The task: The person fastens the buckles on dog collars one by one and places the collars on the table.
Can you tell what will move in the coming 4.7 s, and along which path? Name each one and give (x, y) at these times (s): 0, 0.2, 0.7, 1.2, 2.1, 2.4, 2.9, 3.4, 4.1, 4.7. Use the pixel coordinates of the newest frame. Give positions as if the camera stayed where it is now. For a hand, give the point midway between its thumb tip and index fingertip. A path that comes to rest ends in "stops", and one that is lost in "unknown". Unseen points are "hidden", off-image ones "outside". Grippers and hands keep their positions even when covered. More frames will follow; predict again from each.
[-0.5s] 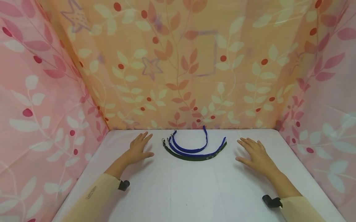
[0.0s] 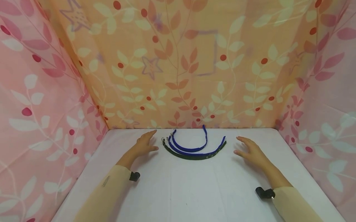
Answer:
dark green dog collar: (194, 158) (194, 158) (194, 158) (195, 162) (193, 157) (193, 156) (194, 157) (193, 165) (197, 186) (203, 196)
left hand: (156, 140) (158, 141) (161, 141) (163, 145) (153, 151) (151, 149) (149, 148) (143, 155) (153, 170) (172, 169)
right hand: (235, 146) (233, 145) (229, 144) (226, 146) (233, 154) (234, 152) (239, 150) (243, 154) (241, 163) (227, 163)

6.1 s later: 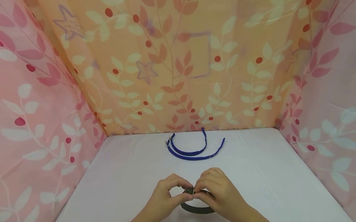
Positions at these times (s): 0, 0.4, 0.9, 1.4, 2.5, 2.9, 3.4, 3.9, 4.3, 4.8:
dark green dog collar: (197, 210) (188, 198) (188, 197) (188, 199) (190, 197) (191, 206) (187, 210) (186, 214) (186, 221) outside
left hand: (192, 193) (175, 173) (183, 181) (185, 184) (182, 182) (187, 186) (192, 191) (189, 186) (191, 190) (189, 188)
right hand: (193, 195) (198, 185) (194, 187) (193, 186) (193, 188) (193, 191) (199, 182) (203, 182) (206, 185) (207, 185)

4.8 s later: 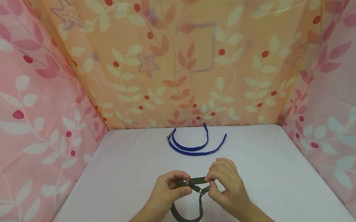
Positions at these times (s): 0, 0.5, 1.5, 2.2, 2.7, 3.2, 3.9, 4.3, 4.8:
dark green dog collar: (184, 220) (185, 218) (192, 199) (192, 195) (195, 200) (191, 199) (192, 195) (192, 197) (189, 196)
left hand: (191, 185) (189, 185) (185, 177) (178, 171) (188, 182) (188, 182) (192, 186) (189, 180) (188, 182)
right hand: (210, 183) (202, 184) (198, 178) (196, 176) (198, 177) (197, 177) (195, 180) stops

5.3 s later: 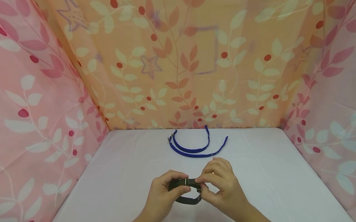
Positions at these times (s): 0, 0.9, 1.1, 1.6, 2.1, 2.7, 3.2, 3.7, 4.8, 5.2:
dark green dog collar: (189, 201) (188, 194) (191, 193) (187, 187) (191, 187) (195, 169) (194, 167) (194, 160) (193, 156) (193, 153)
left hand: (189, 184) (187, 183) (189, 185) (184, 180) (181, 176) (182, 167) (182, 169) (182, 168) (178, 167) (176, 166)
right hand: (200, 185) (196, 180) (194, 184) (194, 184) (198, 181) (205, 176) (201, 183) (204, 170) (208, 165) (208, 166)

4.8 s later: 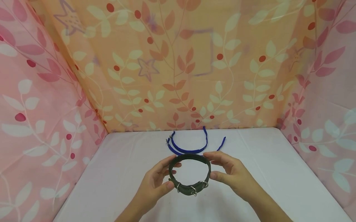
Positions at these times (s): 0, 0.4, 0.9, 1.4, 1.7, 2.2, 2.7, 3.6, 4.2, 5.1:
dark green dog collar: (190, 157) (191, 154) (181, 150) (163, 155) (153, 163) (149, 165) (143, 165) (142, 161) (144, 164) (151, 167)
left hand: (175, 168) (174, 167) (170, 163) (158, 164) (150, 168) (144, 171) (141, 172) (136, 171) stops
right hand: (206, 166) (205, 167) (201, 163) (186, 161) (177, 164) (168, 163) (163, 165) (156, 166) (156, 169) (159, 168)

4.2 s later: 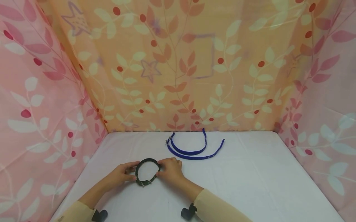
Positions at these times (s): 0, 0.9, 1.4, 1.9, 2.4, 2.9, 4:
dark green dog collar: (147, 160) (154, 163) stops
left hand: (137, 171) (136, 171) (141, 163) (152, 163) (159, 156) (164, 151) (166, 146)
right hand: (156, 169) (159, 168) (169, 167) (180, 167) (194, 161) (212, 155) (225, 143)

